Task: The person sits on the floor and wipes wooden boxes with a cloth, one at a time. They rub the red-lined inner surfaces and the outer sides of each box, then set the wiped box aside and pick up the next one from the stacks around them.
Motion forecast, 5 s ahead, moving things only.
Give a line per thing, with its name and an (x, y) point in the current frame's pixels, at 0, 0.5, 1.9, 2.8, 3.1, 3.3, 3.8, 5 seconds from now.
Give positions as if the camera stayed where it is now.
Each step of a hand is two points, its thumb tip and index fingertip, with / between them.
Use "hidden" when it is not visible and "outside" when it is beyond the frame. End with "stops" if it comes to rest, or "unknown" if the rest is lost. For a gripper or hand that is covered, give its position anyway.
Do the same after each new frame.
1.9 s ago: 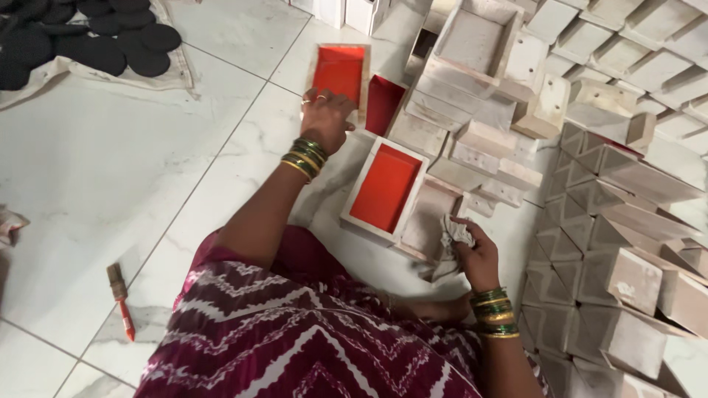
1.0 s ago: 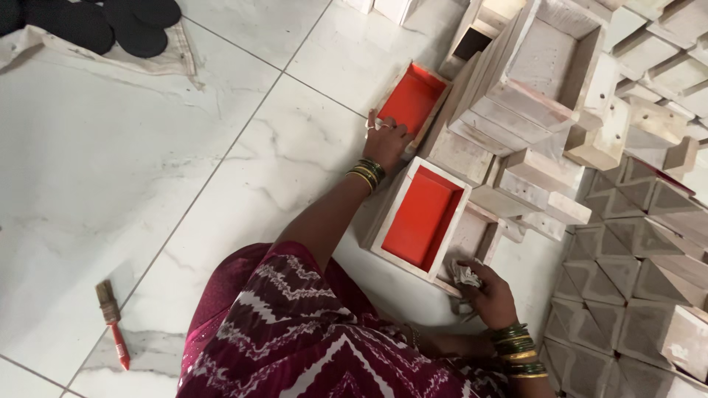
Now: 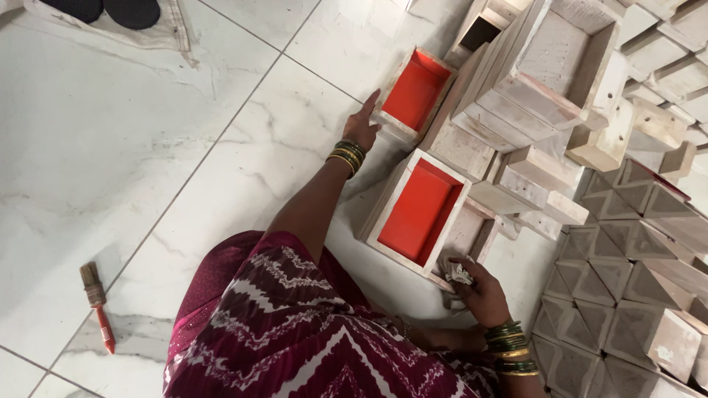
plain whitewashed wooden box: (468, 239) (468, 239) (464, 247) (481, 265) (475, 288) (483, 284) (475, 245) (482, 256)
crumpled grey-white cloth: (458, 274) (455, 276) (507, 257) (519, 287) (526, 269) (519, 279) (484, 275) (527, 283)
left hand: (379, 127)/(379, 89) (377, 127)/(394, 116) (473, 260)/(489, 226) (452, 285)/(464, 269) (448, 290)/(456, 278) (441, 253)/(448, 251) (416, 203)/(434, 203) (437, 203)/(458, 196)
right hand: (457, 286)/(452, 259) (455, 287)/(450, 260) (527, 261)/(531, 243) (507, 289)/(516, 277) (534, 260)/(531, 250) (541, 257)/(532, 242) (504, 251)/(496, 237) (545, 267)/(543, 244)

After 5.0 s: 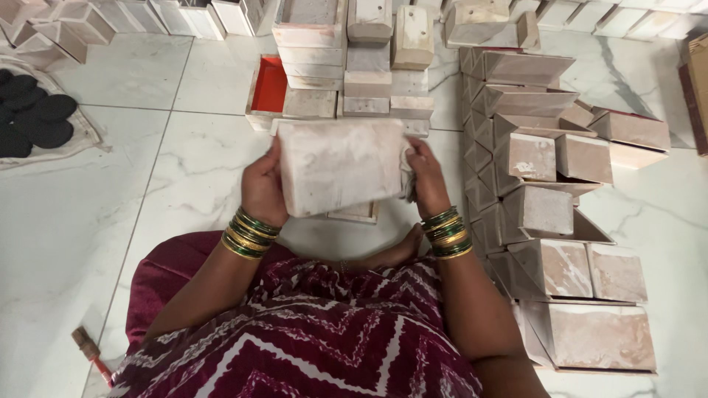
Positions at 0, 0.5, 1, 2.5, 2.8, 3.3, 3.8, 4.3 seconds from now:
plain whitewashed wooden box: (341, 166) (322, 144) (327, 153) (358, 182) (345, 171) (203, 123) (234, 157) (233, 161)
crumpled grey-white cloth: (408, 175) (350, 207) (416, 161) (367, 178) (361, 187) (373, 203) (373, 209) (372, 211)
left hand: (271, 140)/(299, 131) (257, 143)/(284, 126) (258, 135)/(290, 124) (346, 177)/(332, 147) (327, 163)/(307, 133) (189, 150)/(200, 152) (226, 167)/(221, 192) (258, 190)/(248, 184)
right hand: (409, 154)/(402, 139) (335, 215)/(341, 201) (434, 157)/(427, 138) (370, 190)/(366, 173) (372, 193)/(365, 181) (374, 196)/(370, 189) (372, 202)/(371, 195) (372, 204)/(368, 196)

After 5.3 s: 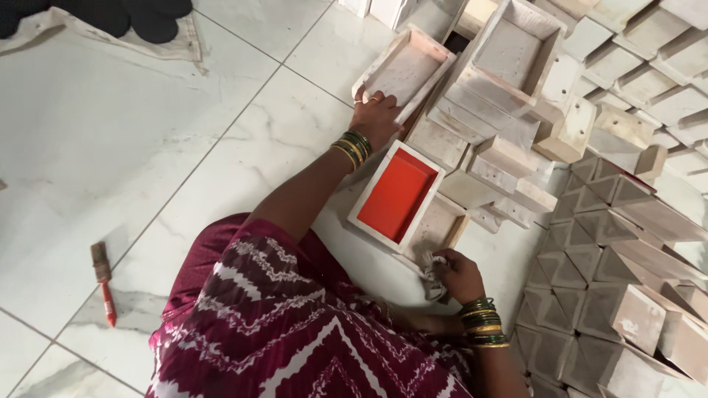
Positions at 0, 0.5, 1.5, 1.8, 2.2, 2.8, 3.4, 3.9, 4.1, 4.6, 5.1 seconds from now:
plain whitewashed wooden box: (404, 75) (404, 87) (407, 88) (408, 89) (408, 89) (408, 89) (395, 88) stops
plain whitewashed wooden box: (437, 230) (437, 230) (437, 230) (437, 230) (437, 230) (437, 230) (437, 230) (437, 232) (442, 251) (400, 268) (399, 274)
crumpled grey-white cloth: (434, 274) (431, 280) (432, 281) (432, 281) (431, 282) (430, 282) (420, 246) (416, 244) (424, 249) (384, 290) (417, 290)
left hand: (400, 128)/(396, 114) (406, 136)/(402, 124) (377, 117)/(380, 107) (376, 115)/(380, 110) (372, 113)/(379, 110) (371, 113)/(380, 110) (413, 112)/(418, 91) (385, 280)/(397, 273) (368, 266)/(387, 277) (361, 242)/(391, 270) (365, 251)/(392, 263)
right hand: (438, 265)/(436, 256) (439, 273)/(435, 263) (437, 275)/(434, 265) (436, 273)/(434, 265) (434, 274)/(433, 264) (434, 275)/(433, 264) (412, 275)/(413, 248) (406, 266)/(412, 248) (410, 265)/(423, 254) (361, 314)/(376, 293) (421, 299)/(419, 279)

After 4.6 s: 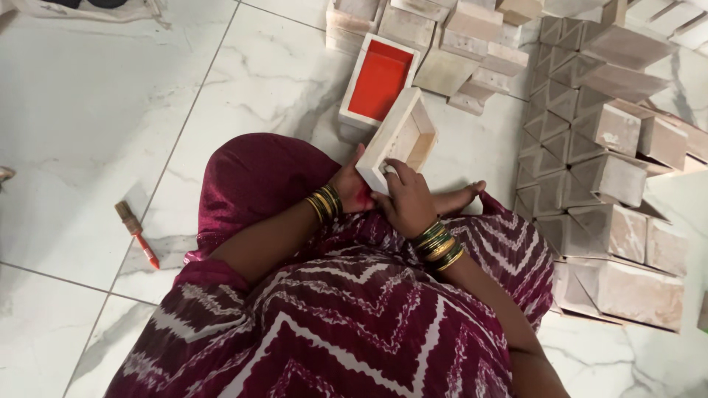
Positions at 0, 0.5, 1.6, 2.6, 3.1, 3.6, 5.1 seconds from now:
plain whitewashed wooden box: (398, 139) (400, 157) (402, 164) (400, 162) (401, 157) (420, 159) outside
crumpled grey-white cloth: (389, 170) (420, 168) (431, 156) (439, 151) (450, 157) (478, 147) (409, 181)
left hand: (359, 146)/(393, 165) (365, 151)/(393, 162) (368, 152)/(395, 163) (367, 150)/(395, 161) (358, 147)/(390, 158) (374, 155)/(390, 150) (354, 22)/(348, 4)
right hand: (375, 198)/(383, 174) (425, 177)/(419, 156) (440, 164)/(437, 143) (445, 159)/(445, 141) (464, 140)/(457, 125) (477, 138)/(481, 131) (410, 192)/(412, 177)

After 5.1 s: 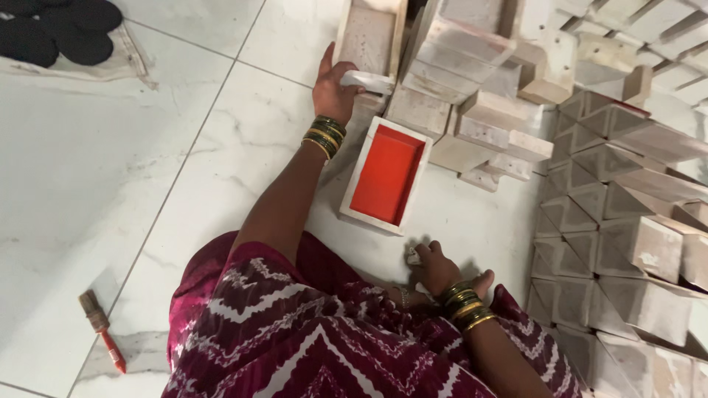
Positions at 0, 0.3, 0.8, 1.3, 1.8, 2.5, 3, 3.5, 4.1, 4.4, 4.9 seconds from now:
plain whitewashed wooden box: (370, 40) (373, 51) (373, 54) (374, 54) (379, 61) stops
red-lined white wooden box: (387, 175) (387, 175) (387, 175) (387, 175) (387, 175) (381, 173) (432, 230) (440, 236) (409, 181) (432, 210) (443, 227)
crumpled grey-white cloth: (414, 258) (410, 258) (406, 265) (406, 266) (407, 258) (414, 232) (464, 224) (509, 208) (413, 235) (476, 228) (477, 198)
left hand: (360, 89)/(354, 71) (359, 97)/(356, 79) (357, 96)/(355, 78) (360, 96)/(358, 77) (369, 74)/(377, 41) (392, 204)/(382, 198) (412, 229)/(415, 227) (413, 232)/(417, 237) (379, 179)/(396, 182) (393, 193)/(413, 207) (374, 185)/(386, 187)
right hand: (414, 272)/(416, 253) (408, 271)/(411, 252) (405, 277)/(404, 261) (405, 277)/(404, 263) (405, 268)/(406, 248) (413, 251)/(413, 224) (464, 230)/(470, 201) (518, 218)/(520, 195) (422, 257)/(413, 231) (491, 210)/(470, 198) (514, 216)/(486, 200)

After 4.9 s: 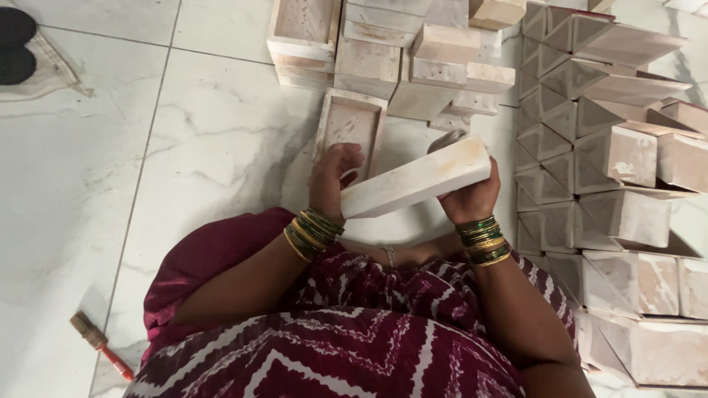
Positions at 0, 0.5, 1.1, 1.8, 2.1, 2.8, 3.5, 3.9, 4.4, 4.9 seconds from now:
red-lined white wooden box: (415, 179) (407, 168) (396, 159) (268, 24) outside outside outside outside (304, 0) (304, 0)
crumpled grey-white cloth: (447, 143) (502, 142) (431, 176) (402, 210) (401, 210) (399, 213) (398, 213) (398, 213) (399, 176) (394, 175)
left hand: (339, 151)/(353, 150) (368, 166)/(353, 127) (358, 151)/(346, 105) (252, 50)/(212, 38) (284, 12)/outside (320, 59)/(280, 12) (315, 49)/(302, 27) (317, 52)/(300, 21) (386, 130)/(354, 93) (382, 184)/(346, 126)
right hand: (487, 153)/(456, 143) (513, 154)/(523, 131) (450, 177)/(439, 162) (407, 217)/(404, 206) (403, 217)/(402, 205) (401, 219)/(402, 208) (400, 221)/(400, 208) (399, 221)/(399, 208) (399, 203)/(405, 163) (395, 206)/(389, 174)

